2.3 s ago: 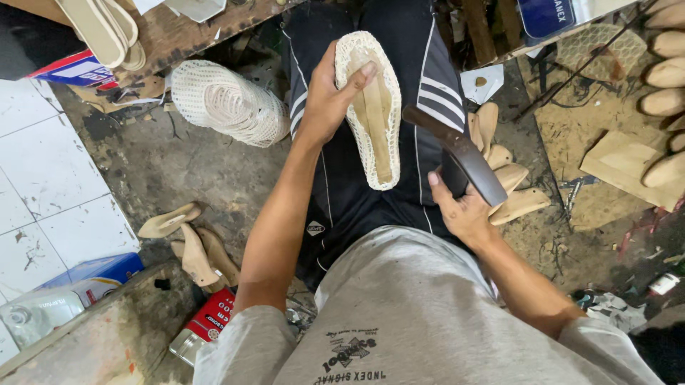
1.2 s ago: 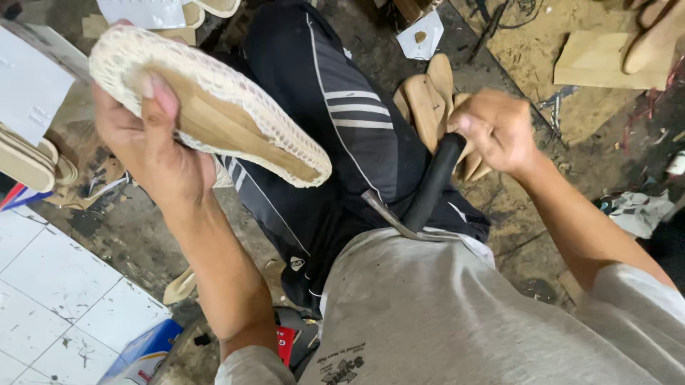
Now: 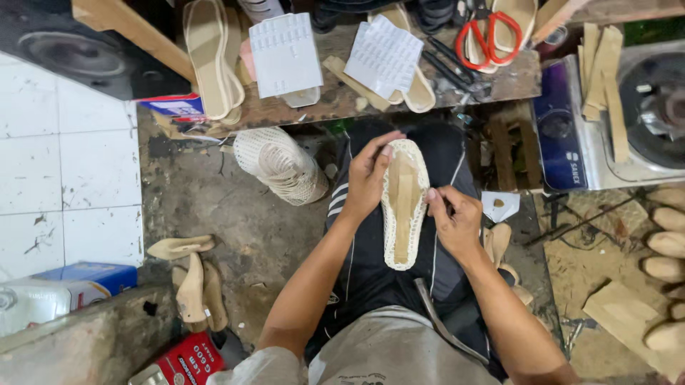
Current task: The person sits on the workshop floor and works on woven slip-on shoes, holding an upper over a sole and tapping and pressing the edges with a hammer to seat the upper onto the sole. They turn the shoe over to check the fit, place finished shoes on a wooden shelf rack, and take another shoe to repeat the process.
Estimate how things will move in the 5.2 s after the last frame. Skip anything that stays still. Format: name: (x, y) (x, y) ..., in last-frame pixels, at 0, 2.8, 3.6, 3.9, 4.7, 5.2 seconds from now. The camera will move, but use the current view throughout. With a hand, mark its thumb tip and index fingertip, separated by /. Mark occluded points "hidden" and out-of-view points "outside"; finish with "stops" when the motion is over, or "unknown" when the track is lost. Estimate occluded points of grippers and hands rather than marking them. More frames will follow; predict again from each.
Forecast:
cream woven shoe on a wooden last: (404, 203) (404, 200) (368, 160) (363, 160) (374, 167) (366, 165)
black rubber sole: hidden hidden (462, 139) (462, 125) (509, 156) (396, 188)
left hand: (389, 148)/(399, 135) (403, 161)/(403, 139) (368, 144)/(354, 97) (328, 127)/(343, 95) (346, 135)/(358, 104) (370, 157)/(370, 117)

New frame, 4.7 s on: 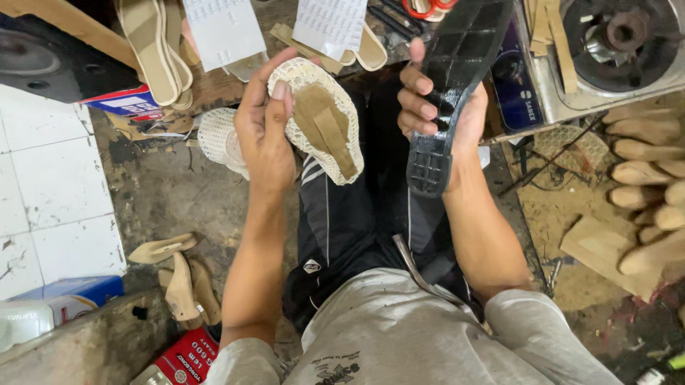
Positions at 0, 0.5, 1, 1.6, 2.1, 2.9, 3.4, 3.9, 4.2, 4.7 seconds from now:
cream woven shoe on a wooden last: (319, 120) (309, 117) (318, 117) (318, 122) (313, 127) (280, 123) (275, 115) (277, 116) (284, 116) (381, 165)
black rubber sole: (452, 91) (348, 141) (344, 140) (343, 145) (334, 157) (297, 157) (286, 141) (288, 138) (299, 136) (397, 189)
left hand: (282, 87)/(291, 55) (310, 107)/(306, 67) (325, 103)/(312, 72) (320, 107)/(311, 78) (304, 119)/(307, 91) (242, 113)/(245, 90) (270, 127)/(256, 111) (264, 120)/(250, 104) (294, 127)/(264, 100) (358, 238)/(336, 216)
right hand: (456, 60)/(415, 50) (365, 133)/(367, 128) (363, 135)/(363, 131) (361, 141)/(360, 136) (352, 150)/(353, 150) (315, 166)/(342, 181) (308, 153)/(327, 163) (315, 152)/(332, 161) (332, 155)/(355, 160) (411, 183)/(423, 158)

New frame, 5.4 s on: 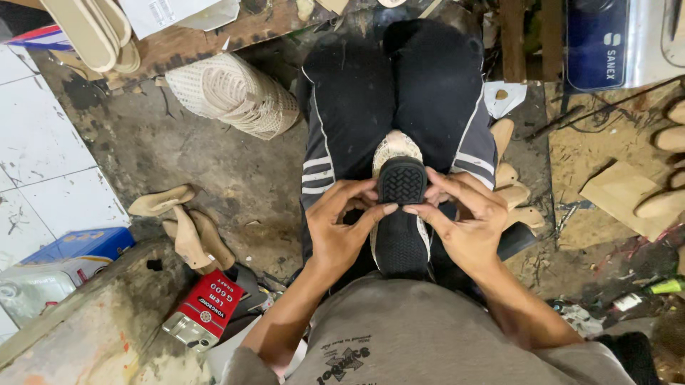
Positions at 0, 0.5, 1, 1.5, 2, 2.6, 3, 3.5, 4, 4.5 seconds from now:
cream woven shoe on a wooden last: (399, 192) (400, 187) (399, 189) (390, 228) (435, 161) (421, 156) (362, 141) (383, 108) (381, 106) (396, 101)
black rubber sole: (402, 216) (402, 212) (401, 208) (395, 256) (440, 211) (424, 204) (367, 183) (379, 144) (381, 134) (405, 134)
left hand: (389, 206)/(375, 180) (391, 204)/(375, 179) (395, 199)/(373, 162) (407, 221)/(394, 167) (468, 226)/(492, 186) (454, 203)/(463, 179) (376, 193)/(360, 160) (366, 152)/(338, 107) (362, 134)/(337, 106) (401, 132)/(389, 89)
right hand: (412, 207)/(429, 171) (410, 205)/(427, 167) (411, 206)/(429, 103) (406, 257)/(432, 175) (452, 187)/(486, 175) (448, 184)/(489, 162) (382, 177)/(407, 155) (381, 149)/(393, 130) (379, 141)/(398, 110) (426, 131)/(430, 124)

